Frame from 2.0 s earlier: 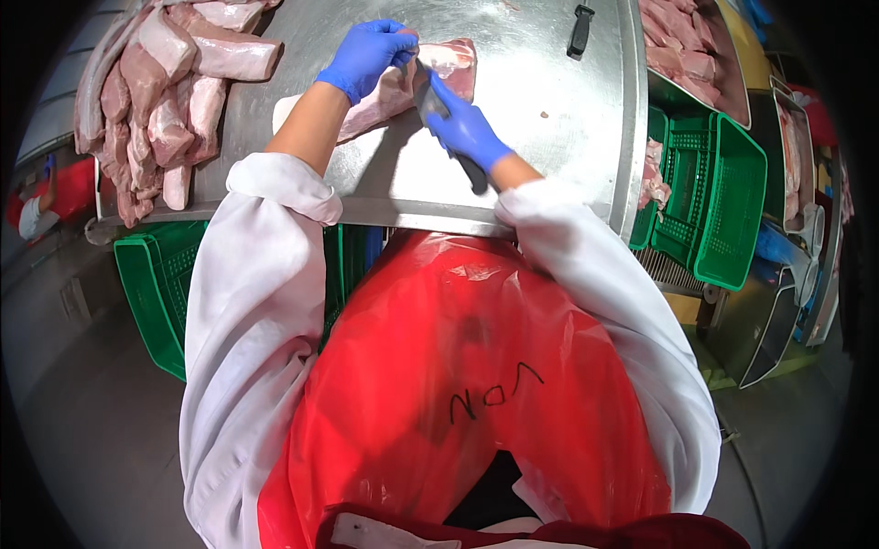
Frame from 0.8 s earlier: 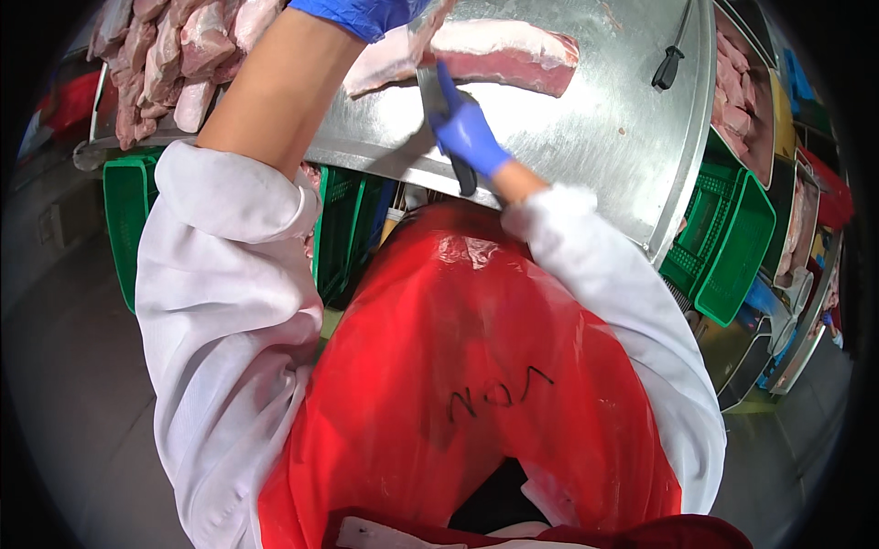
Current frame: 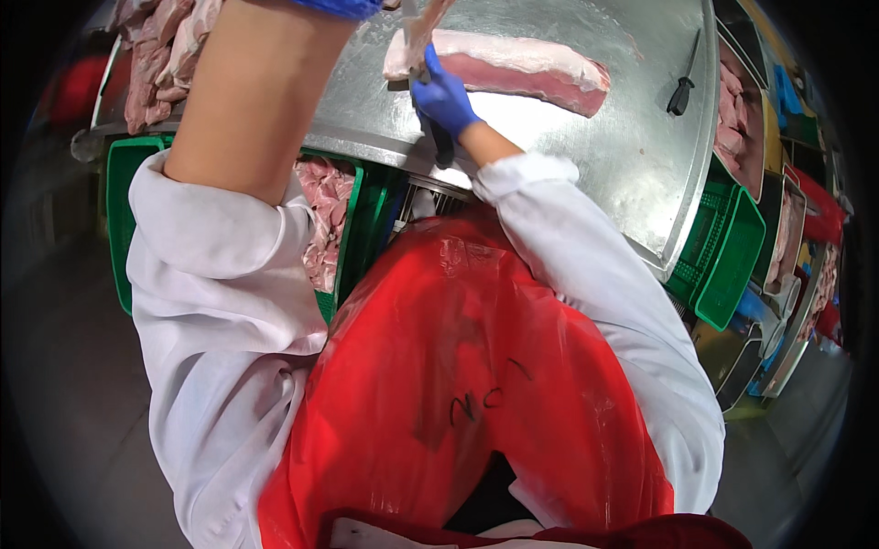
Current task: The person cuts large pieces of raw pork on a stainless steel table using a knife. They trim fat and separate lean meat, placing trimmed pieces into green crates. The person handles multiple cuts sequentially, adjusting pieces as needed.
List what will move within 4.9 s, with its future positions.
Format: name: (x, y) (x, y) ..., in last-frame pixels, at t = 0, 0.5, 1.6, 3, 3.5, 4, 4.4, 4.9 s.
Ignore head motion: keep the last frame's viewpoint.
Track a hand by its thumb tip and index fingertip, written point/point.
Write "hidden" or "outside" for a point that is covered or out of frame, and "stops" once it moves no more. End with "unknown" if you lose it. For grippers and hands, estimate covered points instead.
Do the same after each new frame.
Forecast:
large black-handled knife: (422, 80) (386, 143) (504, 44) (478, 32) (430, 59) (425, 67) (579, 129) (583, 129)
strip of pork trimming: (288, 39) (169, 88) (285, 214) stops
right hand: (417, 102)/(417, 78) (380, 146)/(374, 104) (514, 66)/(503, 23) (494, 49)/(467, 9) (455, 71)/(422, 41) (448, 77)/(419, 61) (611, 140)/(572, 116) (597, 130)/(562, 108)

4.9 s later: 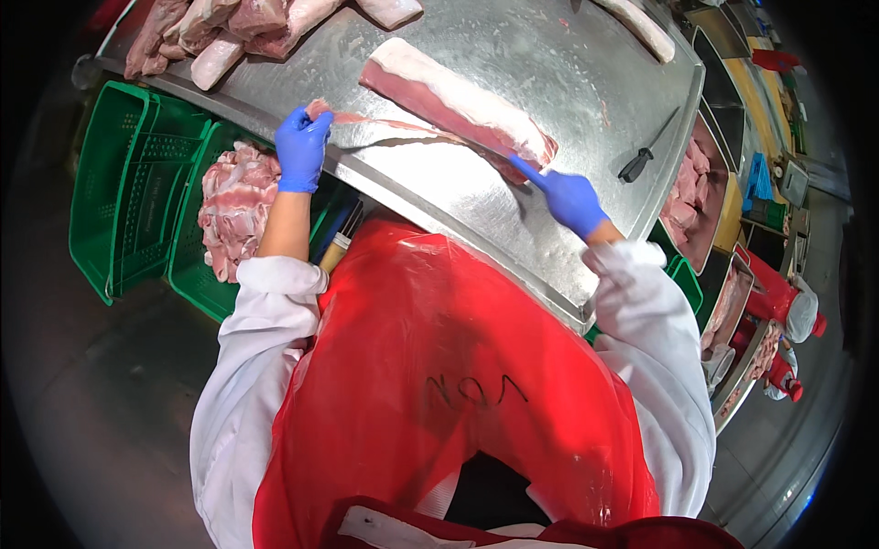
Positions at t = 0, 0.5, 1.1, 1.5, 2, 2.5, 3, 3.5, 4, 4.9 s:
large black-handled knife: (529, 181) (576, 229) (550, 169) (547, 174) (493, 228) (561, 187) (525, 175) (520, 140) (499, 166) (521, 184)
long pork loin: (460, 106) (460, 106) (460, 106) (468, 119) (464, 134) (482, 132) (466, 127) (469, 123) (452, 117) (452, 117)
thin strip of pork fat: (398, 126) (322, 173) hidden hidden hidden hidden hidden hidden hidden hidden
left hand: (328, 113)/(325, 112) (207, 196)/(206, 190) (208, 149)/(193, 131) (433, 70)/(426, 56) (422, 100)/(409, 86) (535, 123)/(518, 110) (533, 112)/(512, 109) (547, 102)/(536, 107) (528, 70)/(524, 76) (341, 71)/(332, 59)
right hand: (543, 185)/(514, 158) (594, 248)/(577, 221) (541, 191)/(568, 169) (528, 184)/(560, 171) (485, 248)/(514, 218) (553, 185)/(584, 173) (519, 185)/(537, 152) (517, 147)/(530, 117) (497, 168)/(510, 133) (519, 204)/(532, 175)

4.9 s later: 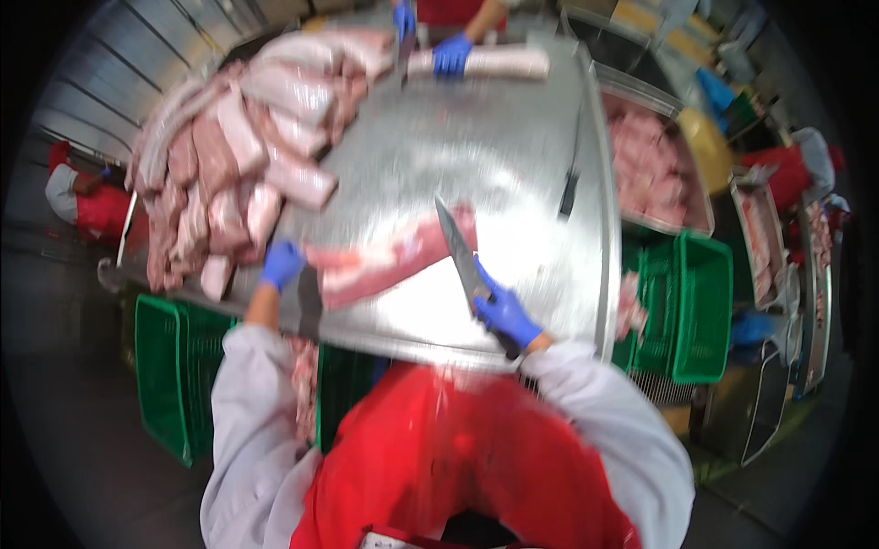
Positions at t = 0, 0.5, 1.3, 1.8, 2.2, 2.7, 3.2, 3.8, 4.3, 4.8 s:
large black-handled knife: (471, 279) (452, 222) (495, 250) (489, 246) (494, 289) (484, 251) (481, 240) (445, 271) (420, 268) (419, 302)
long pork loin: (394, 257) (409, 254) (421, 246) (409, 250) stops
left hand: (304, 256)/(294, 248) (393, 290)/(366, 257) (391, 263)/(391, 254) (391, 258)/(387, 246) (402, 357)/(400, 330) (414, 278)/(411, 240) (377, 262)/(373, 241) (421, 209)/(428, 192) (423, 201)/(427, 192) (413, 194)/(419, 185)
right hand: (477, 296)/(477, 265) (453, 236)/(458, 206) (486, 264)/(488, 253) (483, 260)/(484, 244) (483, 257)/(484, 237) (479, 264)/(481, 260) (476, 259)/(478, 249) (448, 275)/(435, 241) (421, 276)/(415, 238) (427, 315)/(417, 276)

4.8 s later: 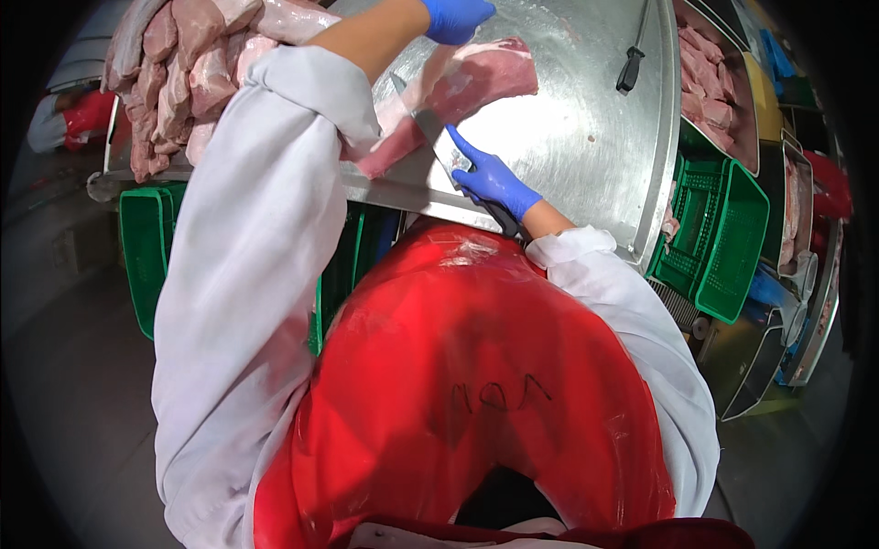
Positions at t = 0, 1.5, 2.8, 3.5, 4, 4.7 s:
large black-handled knife: (448, 154) (376, 163) (422, 103) (518, 111) (407, 124) (379, 110)
strip of pork fat: (433, 66) (288, 70) hidden hidden hidden hidden
left hand: (459, 26)/(466, 20) outside (291, 217)/(287, 212) (407, 125)/(396, 114) (374, 125)/(371, 128) (340, 159)/(338, 160)
right hand: (456, 169)/(449, 123) (378, 176)/(364, 137) (450, 110)/(415, 90) (530, 138)/(520, 98) (426, 145)/(410, 109) (414, 134)/(395, 101)

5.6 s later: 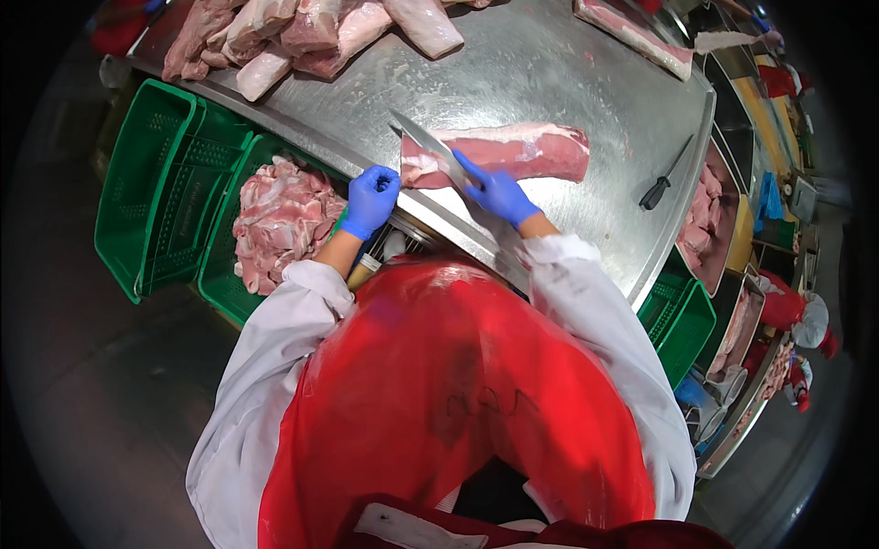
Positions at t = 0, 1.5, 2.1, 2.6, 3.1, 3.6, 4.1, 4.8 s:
large black-handled knife: (452, 167) (610, 177) (585, 273) (594, 155) (577, 154) (554, 156) (535, 182) (522, 188)
long pork loin: (494, 154) (494, 154) (494, 172) (498, 162) (497, 157) (493, 155) stops
wide strip of fatty pork: hidden hidden hidden hidden hidden (571, 136) (575, 120) (549, 114)
left hand: (397, 179)/(395, 180) (375, 153)/(362, 131) (571, 150)/(572, 146) (561, 133)/(563, 132) (567, 133)/(569, 133) (574, 123)/(574, 123) (583, 114)/(581, 114) (597, 92)/(597, 93)
right hand: (472, 192)/(462, 156) (597, 182)/(622, 163) (570, 278)/(602, 273) (583, 164)/(613, 157) (567, 165)/(586, 154) (547, 164)/(569, 145) (532, 186)/(547, 157) (525, 205)/(531, 164)

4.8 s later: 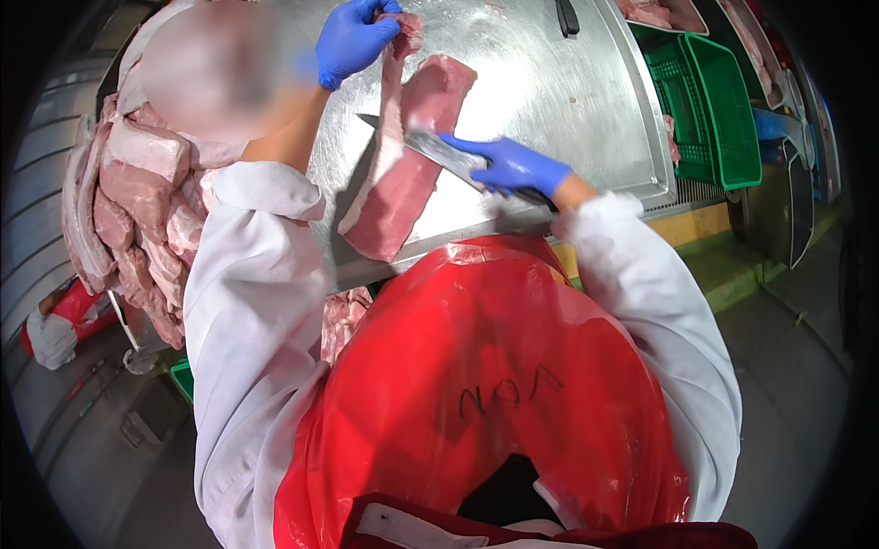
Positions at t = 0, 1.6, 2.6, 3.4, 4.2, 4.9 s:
large black-handled knife: (456, 162) (332, 268) (459, 57) (428, 70) (429, 105) (455, 140)
long pork loin: (409, 159) (409, 159) (461, 150) (453, 148) (444, 155) (445, 164)
wide strip of fatty pork: (391, 89) (157, 373) hidden hidden hidden hidden
left hand: (394, 19)/(396, 20) (92, 475)/(87, 468) (415, 68)/(423, 77) (404, 71)/(406, 80) (392, 66)/(391, 71) (364, 77)/(363, 72)
right hand: (474, 172)/(439, 135) (346, 267)/(307, 257) (458, 73)/(458, 33) (425, 73)/(423, 34) (438, 117)/(413, 84) (470, 146)/(429, 117)

